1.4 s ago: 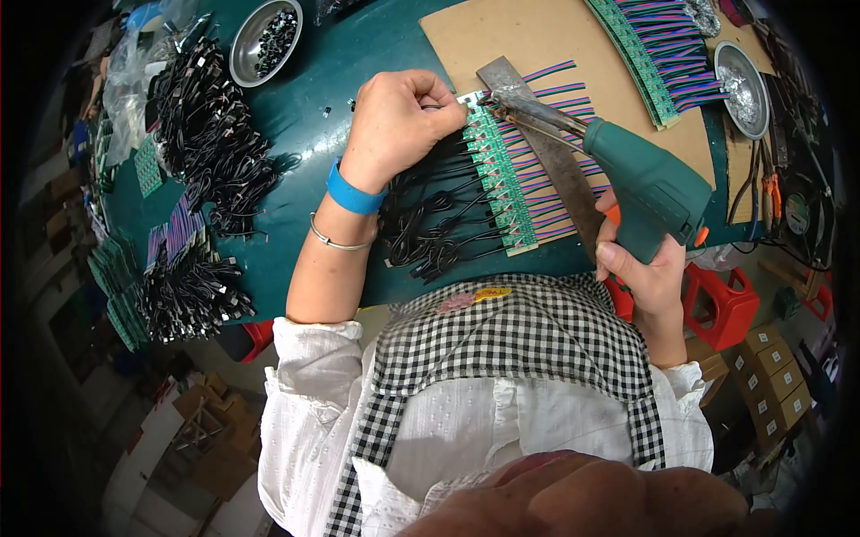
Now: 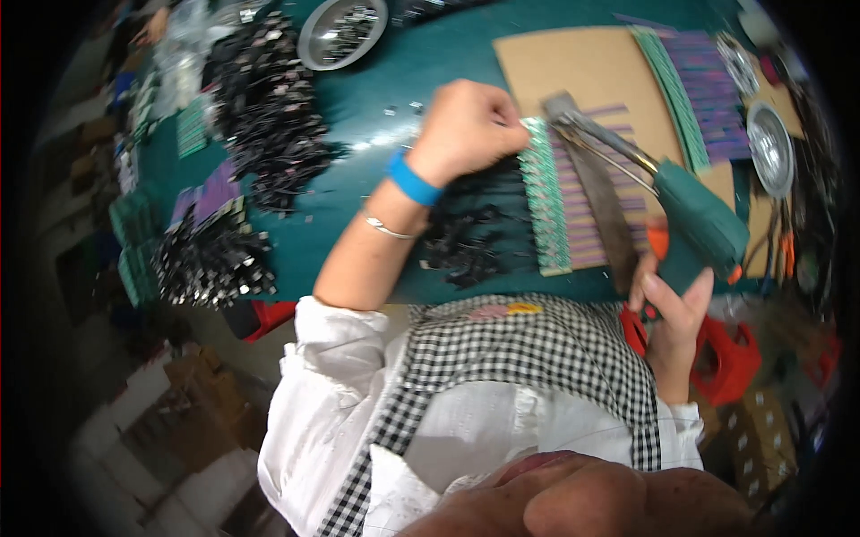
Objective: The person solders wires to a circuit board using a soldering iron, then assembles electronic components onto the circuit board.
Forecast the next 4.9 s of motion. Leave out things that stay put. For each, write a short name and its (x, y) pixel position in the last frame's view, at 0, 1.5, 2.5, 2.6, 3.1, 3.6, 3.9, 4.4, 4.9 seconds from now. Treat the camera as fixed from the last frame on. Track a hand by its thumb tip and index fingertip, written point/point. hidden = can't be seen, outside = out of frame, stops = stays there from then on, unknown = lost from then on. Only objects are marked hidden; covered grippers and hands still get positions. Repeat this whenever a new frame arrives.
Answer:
right hand: (648, 276)/(662, 219) (642, 275)/(654, 222) (644, 278)/(657, 221) (640, 276)/(653, 220) (648, 279)/(662, 221) (644, 287)/(659, 229) (637, 286)/(654, 230) stops

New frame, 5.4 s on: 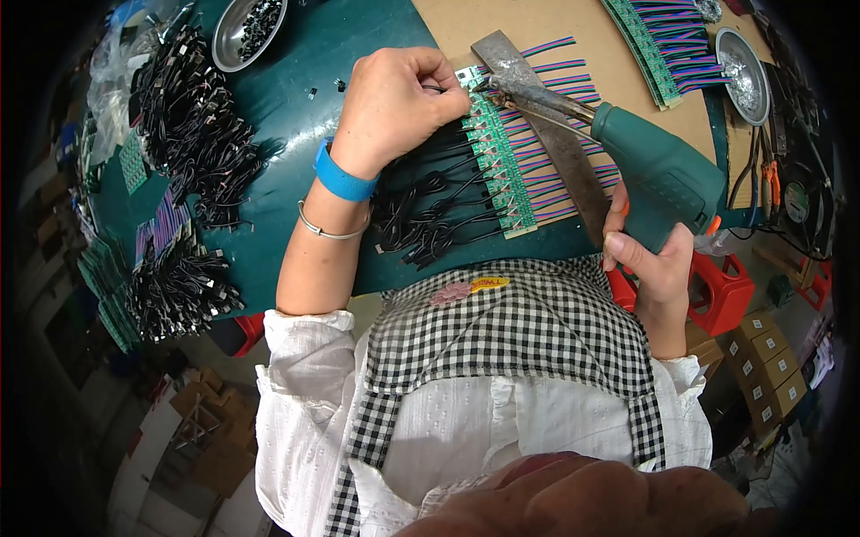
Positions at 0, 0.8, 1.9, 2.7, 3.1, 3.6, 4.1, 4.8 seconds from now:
green soldering gun: (646, 156) (662, 153) (793, 201) (653, 160) (661, 154) (653, 159) (664, 158) (777, 187)
black USB cable: (435, 90) (434, 90) (410, 92) (437, 92) (441, 91) (439, 92) (430, 91) (418, 91)
left hand: (452, 93)/(446, 92) (456, 98)/(447, 91) (439, 95)/(428, 98) (457, 97)/(449, 94) stops
right hand: (611, 236)/(620, 175) (624, 232)/(632, 162) (751, 195)/(762, 176) (618, 239)/(627, 178) (622, 233)/(628, 178) (619, 240)/(629, 173) (626, 239)/(635, 167) (726, 240)/(726, 167)

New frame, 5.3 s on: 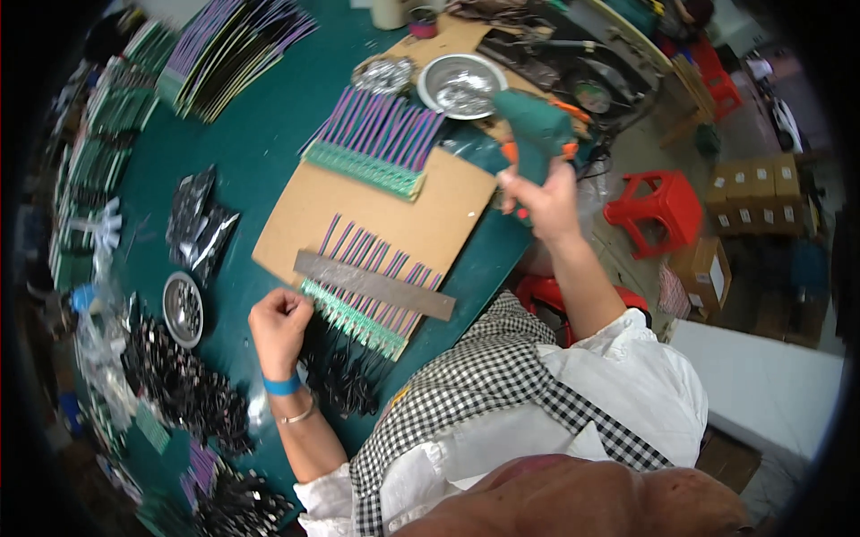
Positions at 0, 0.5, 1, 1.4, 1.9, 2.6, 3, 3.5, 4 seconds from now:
green soldering gun: (532, 124) (454, 157) (442, 164) (461, 166) (433, 134) (364, 193) (321, 204) (330, 213) (322, 220)
black USB cable: (290, 309) (280, 318) (296, 353) (296, 353) (296, 353) (296, 353) hidden hidden hidden
black USB cable: hidden hidden hidden hidden (262, 448) (239, 374) (287, 354) (312, 332) (319, 334)
left hand: (305, 302)/(301, 310) (296, 309)/(288, 309) (283, 415)/(271, 411) (261, 437)/(245, 440) (267, 453)/(262, 446) (236, 360)/(231, 351) (303, 337)/(307, 335) (334, 325)/(343, 325) (337, 319)/(332, 317)
right hand: (504, 175)/(507, 147) (450, 226)/(445, 187) (444, 239)/(437, 199) (459, 240)/(448, 186) (451, 222)/(434, 173) (389, 277)/(362, 220) (340, 290)/(319, 232) (343, 304)/(309, 242) (344, 301)/(325, 256)

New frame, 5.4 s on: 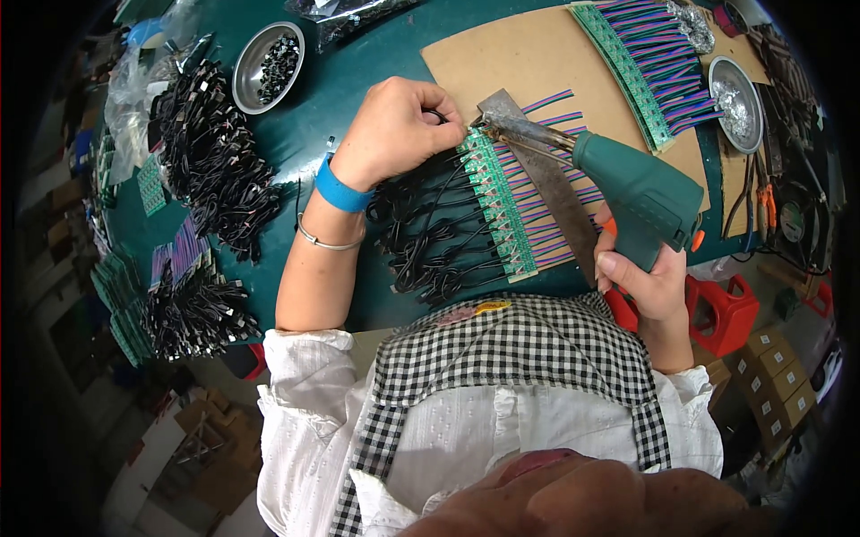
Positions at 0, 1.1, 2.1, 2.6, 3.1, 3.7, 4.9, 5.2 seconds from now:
green soldering gun: (629, 181) (654, 187) (635, 194) (627, 196) (636, 193) (663, 191) (786, 211) (697, 166)
black USB cable: (437, 118) (437, 120) (438, 124) (439, 124) (440, 124) (441, 123) (420, 170) (420, 170)
right hand: (603, 256)/(607, 208) (625, 265)/(625, 205) (605, 267)/(610, 224) (600, 269)/(603, 224) (606, 268)/(610, 217) (630, 267)/(631, 205) (731, 216)/(753, 193) (628, 208)/(664, 168)

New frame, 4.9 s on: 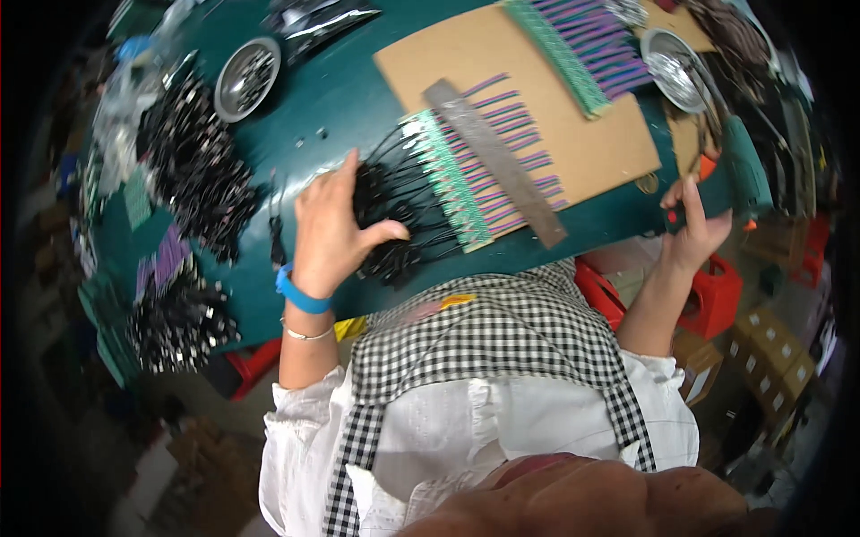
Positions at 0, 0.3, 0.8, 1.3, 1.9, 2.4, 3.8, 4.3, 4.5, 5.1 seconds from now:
green soldering gun: (743, 161) (637, 129) (559, 134) (592, 135) (581, 133) (674, 204) (474, 156) (475, 151) (469, 153) (455, 147)
flat metal bar: (497, 161) (497, 161) (490, 134) (534, 131) (530, 124) (614, 164) (439, 93) (442, 91) (441, 87) (438, 75)
green circuit board strip with colored wires: (447, 181) (447, 181) (435, 187) (169, 251) (155, 293) hidden hidden hidden hidden hidden
green circuit board strip with colored wires: (559, 54) (559, 54) (559, 54) (559, 54) (559, 54) (559, 54) (427, 170) (445, 180) (458, 231) (403, 128)
black USB cable: (374, 158) (374, 158) (381, 184) hidden hidden hidden hidden hidden hidden hidden
left hand: (404, 232)/(356, 154) (425, 282)/(370, 178) (410, 249)/(374, 177) (204, 284)/(156, 269) (182, 301)/(169, 306) (394, 65)/(380, 21) (415, 115)/(404, 99) (456, 181)/(428, 113) (465, 183)/(427, 113) (459, 218)/(431, 155)
right hand: (686, 176)/(706, 152) (575, 180)/(605, 137) (530, 188)/(558, 139) (560, 166)/(594, 125) (561, 167)/(595, 128) (610, 215)/(646, 197) (500, 190)/(503, 134) stops

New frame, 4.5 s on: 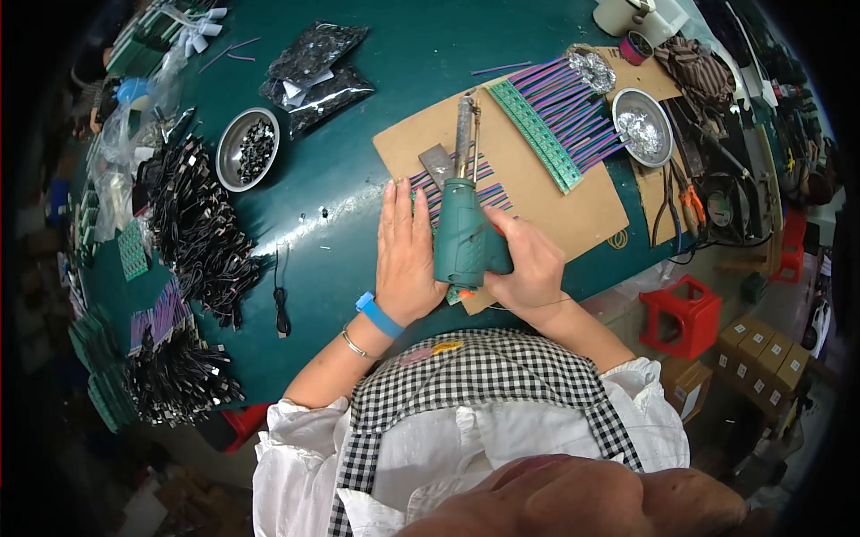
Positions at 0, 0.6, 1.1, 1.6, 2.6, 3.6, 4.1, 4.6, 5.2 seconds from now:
green soldering gun: (462, 226) (451, 222) (524, 218) (646, 210) (620, 199) (516, 168) (508, 185) (552, 193) (541, 212)
flat metal bar: (438, 168) (437, 157) (466, 214) stops
green circuit board strip with colored wires: (454, 294) (402, 203) (425, 243) stops
small black capacitor: (324, 212) (324, 212) (324, 212) (324, 212) (327, 203) (477, 268) (455, 259) (388, 196) (389, 196)
left hand: (457, 250)/(424, 189) (454, 281)/(427, 225) (387, 258)/(347, 198) (310, 230)/(297, 210) (325, 206)/(321, 198) (473, 279)/(473, 269) (442, 258)/(444, 256) (387, 193)/(390, 200) (387, 192)/(387, 203)
right hand: (483, 257)/(494, 206) (485, 256)/(492, 205) (508, 264)/(533, 212) (606, 266)/(601, 203) (570, 255)/(578, 202) (480, 257)/(479, 195) (469, 254)/(467, 229) (514, 263)/(519, 210) (518, 279)/(515, 232)

